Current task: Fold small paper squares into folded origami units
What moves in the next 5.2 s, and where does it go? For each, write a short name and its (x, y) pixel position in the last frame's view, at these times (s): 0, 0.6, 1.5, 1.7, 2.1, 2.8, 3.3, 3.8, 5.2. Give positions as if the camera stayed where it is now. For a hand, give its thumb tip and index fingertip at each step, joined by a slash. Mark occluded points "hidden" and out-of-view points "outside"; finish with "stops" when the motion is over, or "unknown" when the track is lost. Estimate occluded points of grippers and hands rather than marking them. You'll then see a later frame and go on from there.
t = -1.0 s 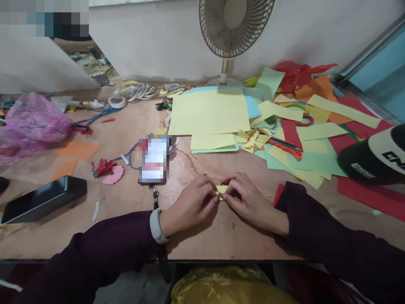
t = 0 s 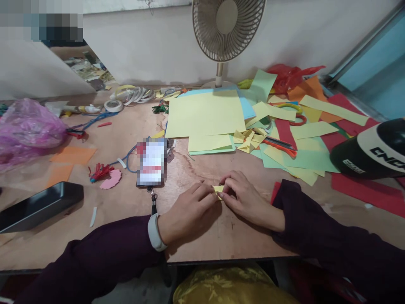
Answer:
left hand: (217, 205)/(222, 201) (215, 207)/(224, 201) (215, 210)/(227, 202) (209, 215)/(226, 198) (208, 220)/(227, 198) (211, 193)/(213, 201) (214, 194)/(220, 205) (230, 199)/(214, 206) (227, 222)/(205, 200)
right hand: (222, 193)/(226, 197) (222, 193)/(225, 197) (219, 183)/(225, 181) (222, 184)/(222, 172) (222, 183)/(222, 173) (217, 186)/(221, 174) stops

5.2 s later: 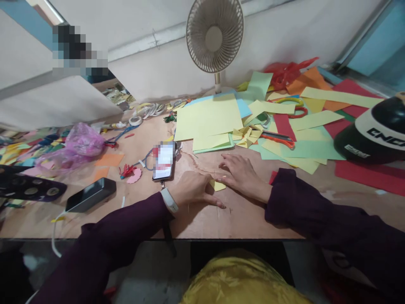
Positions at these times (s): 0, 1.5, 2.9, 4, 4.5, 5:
small folded yellow origami unit: (218, 185) (219, 186) (219, 175) (223, 176) (227, 181) (226, 184)
left hand: (225, 207)/(208, 190) (211, 167)/(201, 175) (219, 173)/(220, 177) (221, 174)/(231, 182) (224, 180)/(230, 188) (226, 184)/(230, 195)
right hand: (218, 177)/(220, 168) (219, 191)/(218, 179) (231, 179)/(221, 171) (224, 171)/(228, 169) (224, 172)/(235, 184) (222, 177)/(236, 186)

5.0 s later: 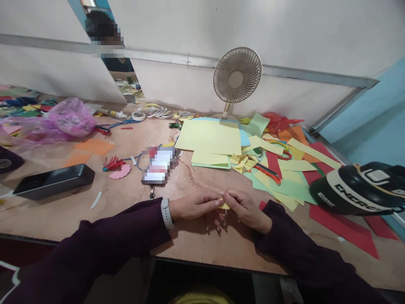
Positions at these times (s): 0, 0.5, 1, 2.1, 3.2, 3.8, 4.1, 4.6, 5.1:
small folded yellow origami unit: (224, 203) (224, 198) (221, 203) (222, 195) (260, 159) (259, 159) (253, 159) (257, 159) (249, 160)
left hand: (228, 203)/(225, 215) (226, 196)/(221, 210) (227, 206)/(225, 218) (224, 195)/(220, 207) (223, 193)/(220, 207) (223, 195)/(219, 210) (224, 196)/(220, 210) stops
right hand: (224, 194)/(231, 207) (224, 193)/(227, 207) (223, 195)/(230, 209) (228, 190)/(232, 203) (260, 155)/(257, 161) (259, 156)/(256, 163) (252, 158)/(252, 165) (258, 158)/(256, 155) (251, 161)/(250, 161)

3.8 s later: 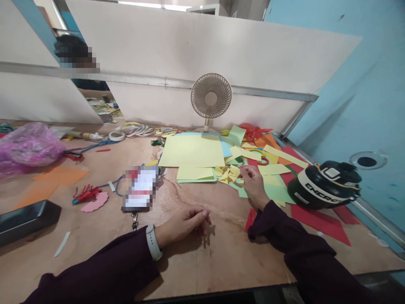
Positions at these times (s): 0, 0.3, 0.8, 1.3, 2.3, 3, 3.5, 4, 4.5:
small folded yellow origami unit: (240, 169) (236, 169) (239, 169) (232, 170) hidden hidden hidden hidden hidden
yellow paper rectangle: (196, 173) (196, 173) (196, 173) (196, 173) (196, 173) (196, 173) (192, 173) (192, 183) (200, 209)
left hand: (211, 211)/(210, 227) (212, 212)/(210, 227) (212, 214)/(209, 228) (213, 215)/(211, 228) (215, 216)/(211, 230) (214, 216)/(208, 230) (213, 216)/(210, 229) (201, 200)/(203, 205) (202, 215)/(199, 221)
right hand: (240, 166)/(239, 173) (235, 169)/(236, 175) (240, 168)/(238, 165) (235, 171)/(233, 171) (235, 177)/(232, 181) (234, 171)/(227, 171) (212, 179)/(205, 175) (212, 191)/(208, 193) (215, 209)/(217, 214)

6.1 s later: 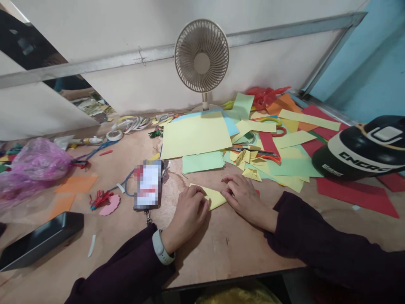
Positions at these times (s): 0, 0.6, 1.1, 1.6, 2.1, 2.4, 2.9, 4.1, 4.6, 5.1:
yellow paper rectangle: (211, 197) (213, 196) (214, 196) (214, 196) (214, 196) (214, 196) (214, 195) (204, 200) (207, 203) (206, 208)
left hand: (208, 200)/(207, 205) (208, 200)/(207, 206) (207, 199)/(207, 206) (205, 199)/(206, 205) (205, 199)/(206, 206) (205, 199)/(206, 206) (205, 199)/(206, 206) (233, 251)/(223, 204) (223, 259)/(215, 209) (223, 262)/(215, 211)

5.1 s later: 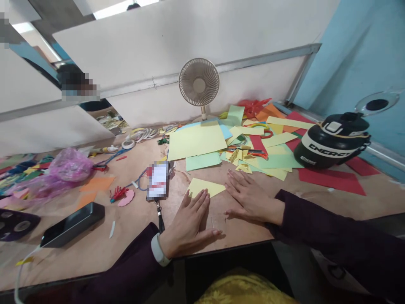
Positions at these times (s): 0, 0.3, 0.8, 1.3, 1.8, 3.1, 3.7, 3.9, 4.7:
yellow paper rectangle: (204, 187) (205, 188) (214, 192) (216, 189) (217, 189) (211, 195) stops
left hand: (220, 234)/(213, 197) (210, 225)/(212, 195) (213, 223)/(219, 202) (213, 211)/(216, 204) (212, 202)/(216, 197) stops
right hand: (223, 213)/(224, 186) (223, 219)/(223, 191) (219, 173)/(216, 168) (217, 184)/(215, 172) (217, 183)/(213, 171) (216, 196)/(215, 199) (224, 213)/(211, 187) (224, 214)/(211, 187) (224, 217)/(212, 189)

